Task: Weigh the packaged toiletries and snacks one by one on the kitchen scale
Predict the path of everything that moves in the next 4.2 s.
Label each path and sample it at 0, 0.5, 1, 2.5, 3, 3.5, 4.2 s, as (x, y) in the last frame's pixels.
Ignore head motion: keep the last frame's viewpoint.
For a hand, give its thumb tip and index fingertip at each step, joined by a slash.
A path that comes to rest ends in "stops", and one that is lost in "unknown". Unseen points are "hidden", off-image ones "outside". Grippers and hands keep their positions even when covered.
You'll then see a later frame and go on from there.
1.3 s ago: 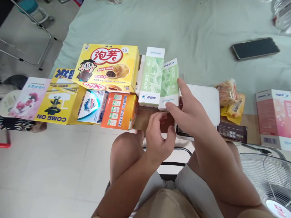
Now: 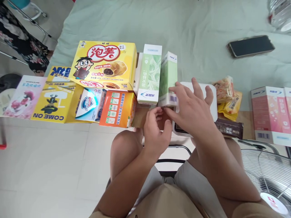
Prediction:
green and white toothpaste box: (169, 80) (169, 76) (163, 80) stops
pink and white toothpaste box: (271, 115) (271, 115) (271, 115) (287, 98) outside (231, 91) (204, 98)
right hand: (170, 105)/(168, 91) (172, 100)/(163, 90) (171, 104)/(159, 97) outside outside (240, 115)/(220, 104) (208, 108)/(206, 97)

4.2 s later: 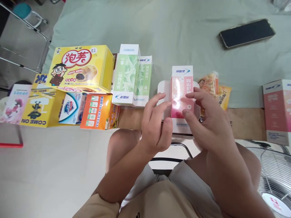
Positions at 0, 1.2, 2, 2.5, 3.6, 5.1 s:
pink and white toothpaste box: (182, 99) (179, 95) (144, 75) (147, 76) stops
pink and white toothpaste box: (279, 111) (279, 111) (279, 111) (279, 111) (279, 111) (265, 102)
left hand: (170, 119)/(175, 105) (151, 117)/(157, 126) (135, 118)/(143, 126) (145, 116)/(144, 126) (166, 122)/(166, 130) outside
right hand: (183, 110)/(183, 98) (168, 116)/(170, 96) (144, 91)/(140, 65) (149, 95)/(140, 78) (176, 89)/(166, 75) outside

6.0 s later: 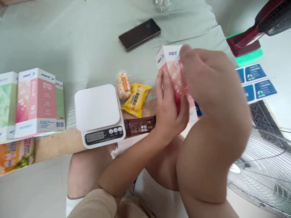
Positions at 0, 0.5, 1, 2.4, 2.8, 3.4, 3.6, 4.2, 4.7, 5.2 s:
pink and white toothpaste box: (175, 79) (69, 91) (77, 118) (67, 104) (71, 96) (69, 100) (71, 100) (74, 102) (74, 100) (70, 102)
right hand: (184, 45)/(180, 78) (49, 119)/(64, 112) (61, 102)/(81, 90) (54, 103)/(54, 87) (55, 102)/(58, 90) (58, 116)/(62, 93) (62, 115)/(65, 92) (69, 119)/(79, 106) (69, 119)/(73, 97) (65, 122)/(70, 102)

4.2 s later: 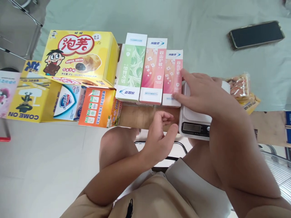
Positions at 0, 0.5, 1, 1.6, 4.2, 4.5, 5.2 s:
pink and white toothpaste box: (173, 78) (171, 76) (170, 77) (168, 77) stops
long blue toothpaste box: (288, 118) (288, 118) (288, 118) (288, 118) outside outside (208, 95)
left hand: (175, 124)/(171, 117) (171, 118)/(164, 112) (172, 117)/(165, 109) (170, 121)/(170, 126) outside outside (206, 129)/(188, 98)
right hand: (174, 93)/(176, 84) (171, 93)/(172, 73) (170, 95)/(168, 77) (170, 96)/(169, 72) outside outside (213, 119)/(228, 86)

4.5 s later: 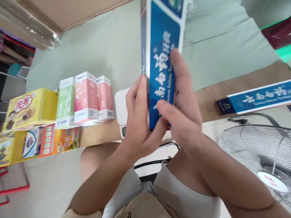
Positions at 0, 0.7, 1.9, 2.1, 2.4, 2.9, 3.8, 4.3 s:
long blue toothpaste box: (164, 61) (121, 105) (124, 99) (103, 103) (98, 102) (108, 102) (111, 98) (113, 96)
left hand: (166, 119)/(153, 73) (124, 135)/(113, 113) (135, 138)/(120, 108) (113, 147)/(94, 120) (110, 142)/(87, 124) (108, 145)/(106, 145) (112, 135)/(112, 142) (196, 144)/(189, 151)
right hand: (160, 101)/(164, 49) (127, 125)/(120, 99) (125, 123)/(120, 106) (109, 127)/(102, 110) (103, 124)/(95, 107) (108, 122)/(104, 109) (118, 123)/(111, 113) (214, 127)/(207, 111)

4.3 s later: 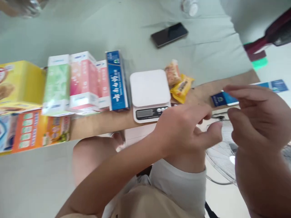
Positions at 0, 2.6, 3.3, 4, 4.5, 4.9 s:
long blue toothpaste box: (250, 93) (139, 86) (108, 135) (92, 128) (98, 125) (98, 123)
left hand: (214, 120)/(207, 127) (152, 138)/(146, 106) (92, 159)/(103, 144) (87, 136)/(105, 141) (99, 132)/(110, 138) unknown
right hand: (224, 108)/(222, 93) (144, 115)/(149, 86) (133, 148)/(124, 145) (118, 132)/(113, 135) (132, 122)/(129, 123) (131, 120)/(130, 122)

